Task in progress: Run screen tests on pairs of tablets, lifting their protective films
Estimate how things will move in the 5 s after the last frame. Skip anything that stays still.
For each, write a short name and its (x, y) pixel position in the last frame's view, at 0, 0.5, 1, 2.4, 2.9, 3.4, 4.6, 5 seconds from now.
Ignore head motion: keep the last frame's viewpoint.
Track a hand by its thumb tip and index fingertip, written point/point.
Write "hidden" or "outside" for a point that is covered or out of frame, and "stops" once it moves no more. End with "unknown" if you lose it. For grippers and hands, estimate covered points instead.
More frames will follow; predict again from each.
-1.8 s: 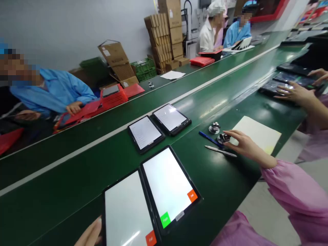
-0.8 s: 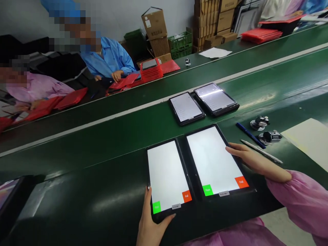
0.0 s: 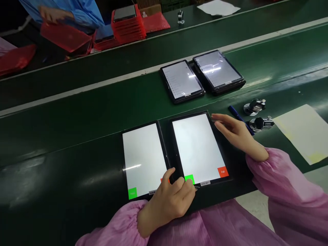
clear protective film: (199, 149) (193, 125) (194, 125) (197, 148) (196, 202) (205, 197) (202, 186) (203, 182)
clear protective film: (146, 161) (146, 161) (146, 161) (146, 161) (146, 161) (152, 164) (137, 147) (134, 144)
left hand: (190, 184)/(189, 191) (173, 109)/(170, 113) (176, 112)/(172, 116) (193, 206)/(186, 182) (142, 125)/(143, 127) (154, 125)/(155, 122) unknown
right hand: (214, 124)/(210, 118) (227, 181)/(224, 154) (218, 177)/(228, 155) (200, 126)/(201, 138) (220, 198)/(209, 202) (229, 199)/(219, 199) (233, 185)/(219, 181) (235, 183)/(217, 178)

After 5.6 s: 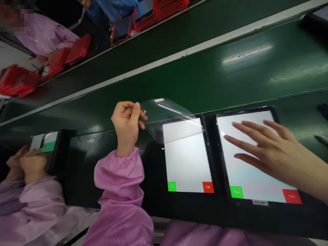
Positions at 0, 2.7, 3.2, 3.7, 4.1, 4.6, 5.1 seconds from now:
clear protective film: (172, 122) hidden hidden hidden (185, 184) (190, 169) (190, 169)

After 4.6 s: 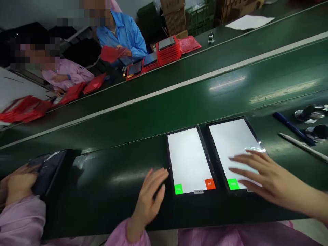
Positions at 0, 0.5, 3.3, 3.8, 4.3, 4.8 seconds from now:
left hand: (161, 183)/(169, 171) (168, 185)/(171, 169) (180, 129)/(179, 131) (170, 176)/(166, 166) (171, 190)/(168, 178) (172, 163)/(168, 150)
right hand: (238, 172)/(226, 167) (246, 179)/(238, 170) (221, 114)/(221, 117) (249, 166)/(239, 163) (249, 188)/(241, 188) (225, 144)/(219, 134)

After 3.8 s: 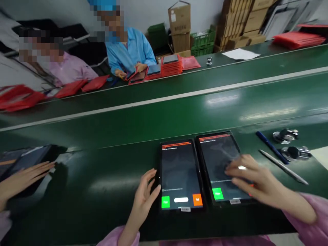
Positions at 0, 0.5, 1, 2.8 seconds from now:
left hand: (157, 183)/(155, 173) (157, 198)/(155, 186) (162, 170)/(159, 157) (163, 144)/(159, 138)
right hand: (230, 177)/(223, 175) (229, 199)/(223, 199) (212, 155)/(208, 146) (231, 136)/(230, 127)

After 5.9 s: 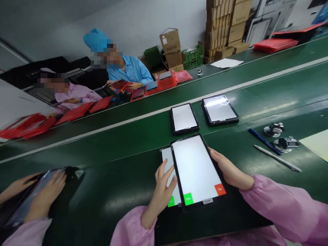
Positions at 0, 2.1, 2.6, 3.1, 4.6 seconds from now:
black tablet: (197, 170) (229, 163) stops
black tablet: (170, 174) (186, 174) stops
clear protective film: (197, 170) hidden hidden (218, 179) (209, 135)
right hand: (207, 148)/(200, 146) (239, 139)/(234, 135) (228, 129)/(227, 117) (266, 190)/(256, 196) (222, 130)/(222, 131)

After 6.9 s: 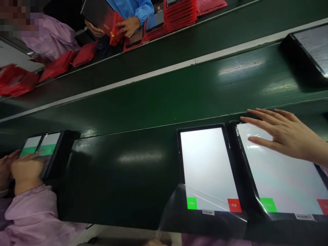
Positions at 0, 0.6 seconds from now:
right hand: (249, 138)/(238, 119) (238, 156)/(234, 132)

